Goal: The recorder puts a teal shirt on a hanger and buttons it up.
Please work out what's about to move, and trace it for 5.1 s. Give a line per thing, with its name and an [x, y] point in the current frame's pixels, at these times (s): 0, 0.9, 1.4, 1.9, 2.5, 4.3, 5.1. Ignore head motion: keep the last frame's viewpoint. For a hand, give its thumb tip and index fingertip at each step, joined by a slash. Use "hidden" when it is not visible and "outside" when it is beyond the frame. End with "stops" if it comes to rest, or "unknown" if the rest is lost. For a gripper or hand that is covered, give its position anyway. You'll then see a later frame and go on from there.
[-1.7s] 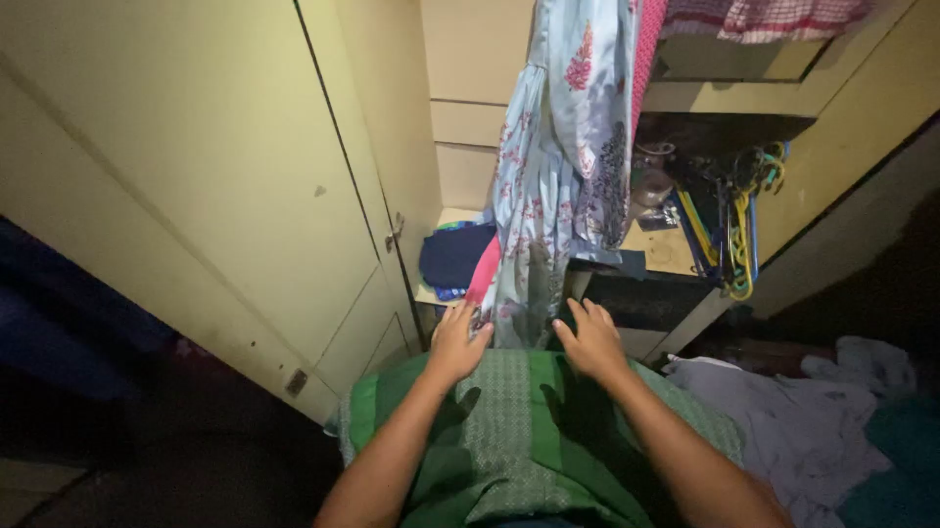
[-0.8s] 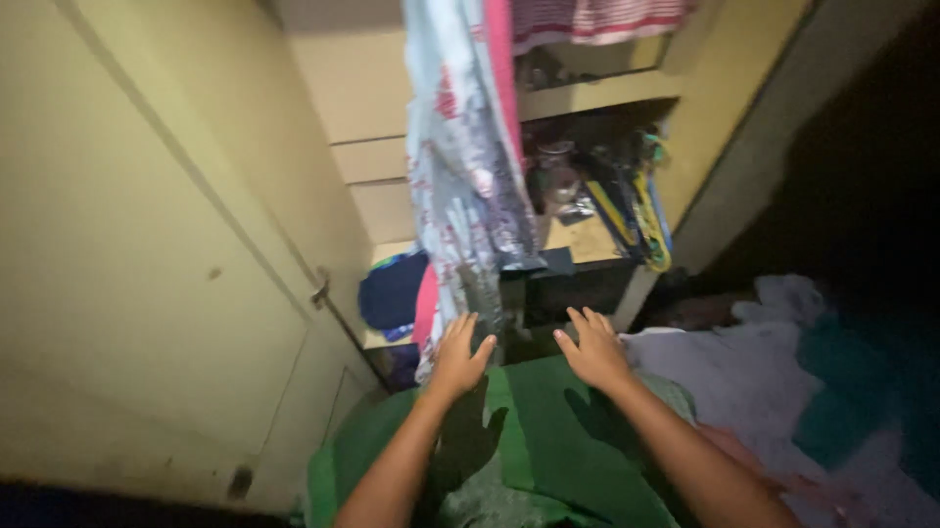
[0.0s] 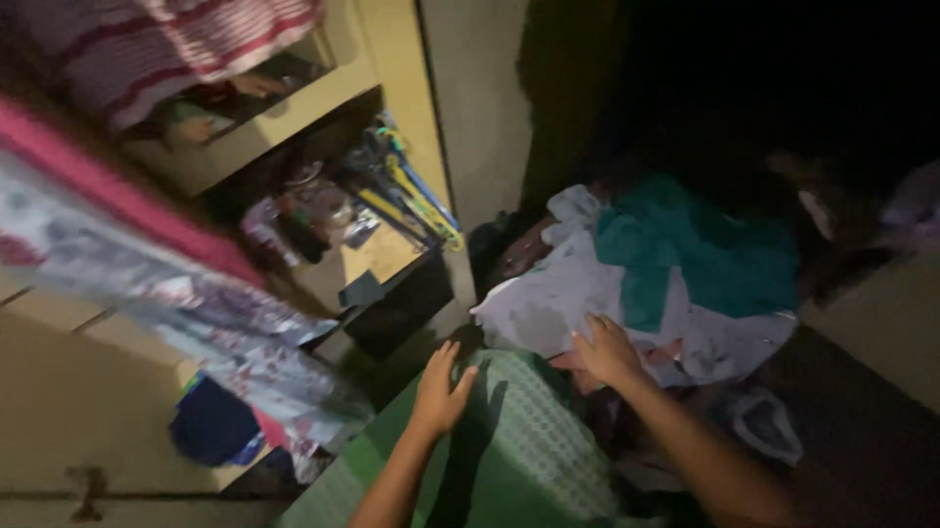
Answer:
teal shirt: [690, 249] [690, 249] [707, 242] [706, 238] [714, 215] [644, 234] [551, 287]
left hand: [473, 371]/[455, 342] [546, 351]/[534, 327] [555, 359]/[548, 338] [563, 346]/[558, 333] [592, 331]/[600, 334] [520, 428]/[508, 405] [571, 299]/[516, 242]
right hand: [573, 330]/[587, 308] [626, 338]/[645, 335] [636, 322]/[662, 322] [615, 318]/[615, 318] [577, 374]/[575, 377] [696, 175]/[705, 170] [604, 282]/[571, 254]

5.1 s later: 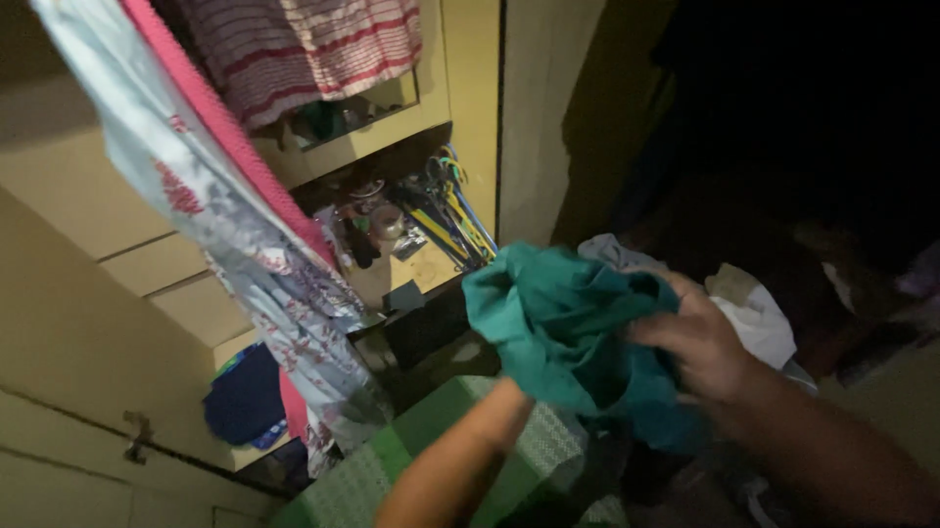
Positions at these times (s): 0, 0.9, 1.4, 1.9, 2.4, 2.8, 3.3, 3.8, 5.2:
teal shirt: [580, 334] [232, 283] [276, 347] [321, 433] [337, 496] [270, 511] outside [151, 308] [124, 367]
left hand: [596, 351]/[551, 292] [303, 351]/[266, 312] [229, 437]/[225, 395] [258, 482]/[252, 441] [297, 406]/[325, 418] [231, 385]/[241, 381] [131, 431]/[136, 404] outside outside
right hand: [630, 329]/[603, 302] [367, 249]/[350, 222] [346, 249]/[342, 239] [363, 306]/[351, 302] [344, 442]/[299, 406] outside/[257, 503] [272, 470]/[236, 424] [230, 155]/[221, 155] [319, 143]/[305, 141]

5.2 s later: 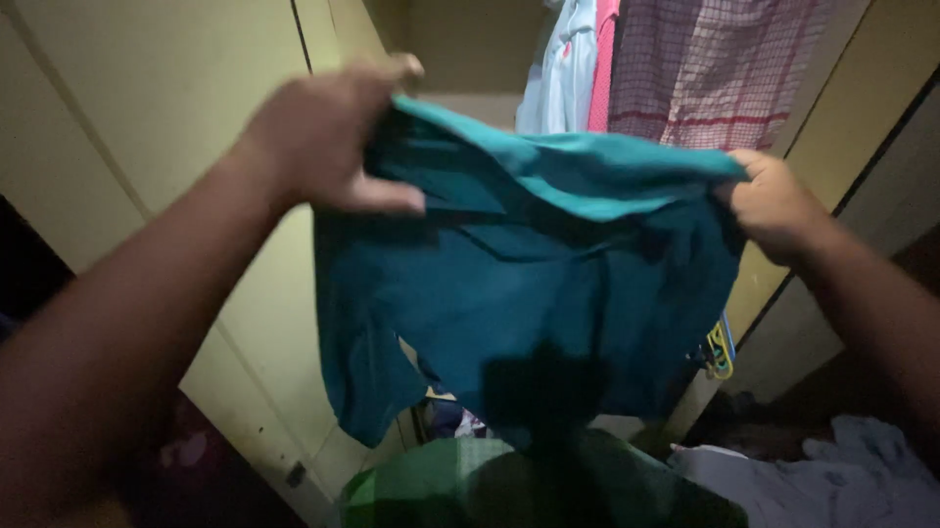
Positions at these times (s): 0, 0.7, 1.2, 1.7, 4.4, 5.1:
teal shirt: [529, 271] [406, 288] [435, 303] [531, 310] [575, 287] [528, 443]
left hand: [422, 182]/[405, 59] [389, 79]/[401, 54] unknown
right hand: [714, 190]/[702, 184] [555, 327]/[551, 302] [542, 314]/[536, 313] [716, 222]/[720, 212] unknown

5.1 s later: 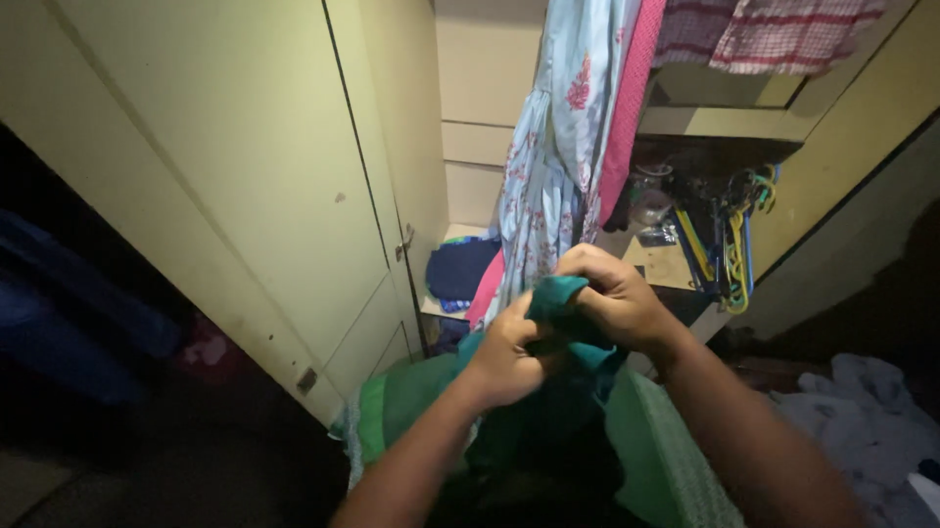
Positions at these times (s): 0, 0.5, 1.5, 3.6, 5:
teal shirt: [546, 374] [511, 370] [543, 299] [593, 136] [604, 175]
left hand: [563, 359]/[569, 339] [498, 344]/[501, 330] [380, 228]/[375, 191] outside [358, 22]/[372, 5]
right hand: [571, 296]/[557, 283] [541, 379]/[553, 356] [670, 302]/[700, 215] outside outside

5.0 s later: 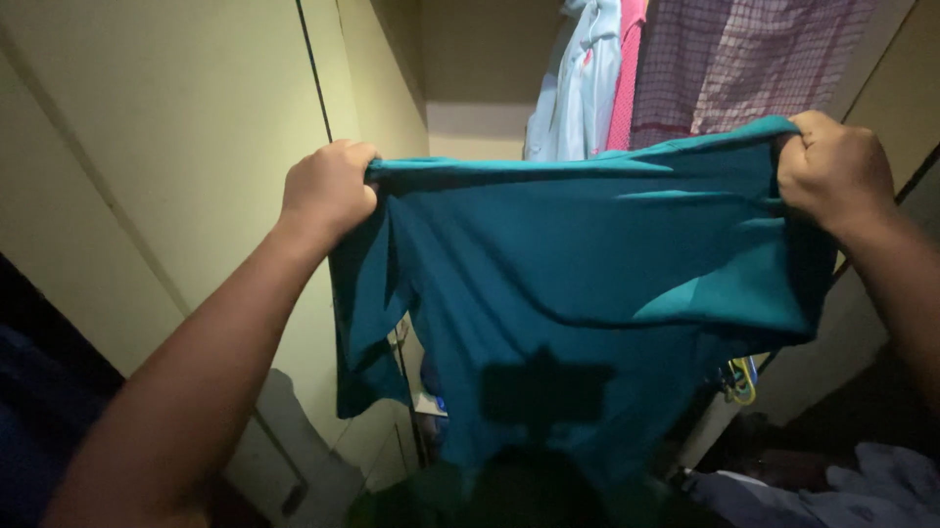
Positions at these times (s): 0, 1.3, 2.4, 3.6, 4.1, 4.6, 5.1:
teal shirt: [573, 293] [566, 303] [500, 290] [627, 285] [621, 256] [571, 274] [559, 348]
left hand: [359, 182]/[372, 169] [401, 238]/[399, 237] [455, 115]/[489, 145] [584, 446]/[544, 336] [452, 231]/[462, 220] [363, 186]/[378, 192] [360, 278]/[381, 266]
right hand: [801, 139]/[794, 150] [763, 157]/[757, 164] [570, 469]/[539, 443] [714, 117]/[714, 133] unknown

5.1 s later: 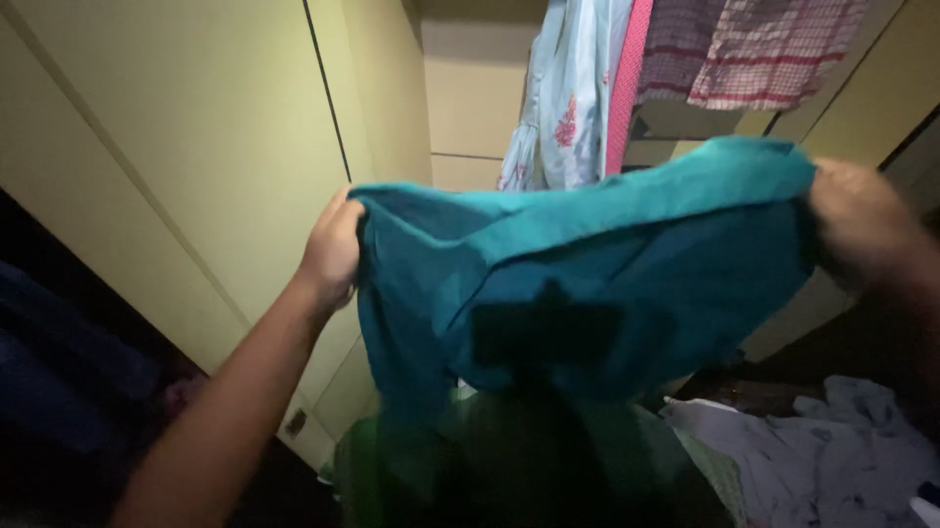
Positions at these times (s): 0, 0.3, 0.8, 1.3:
teal shirt: [573, 279] [557, 372] [554, 450] [544, 465]
left hand: [362, 207]/[384, 194] [380, 317]/[396, 310] [431, 413]/[415, 398] [521, 524]/[510, 457]
right hand: [806, 183]/[798, 207] [735, 291]/[716, 308] [654, 394]/[632, 401] [639, 442]/[618, 448]

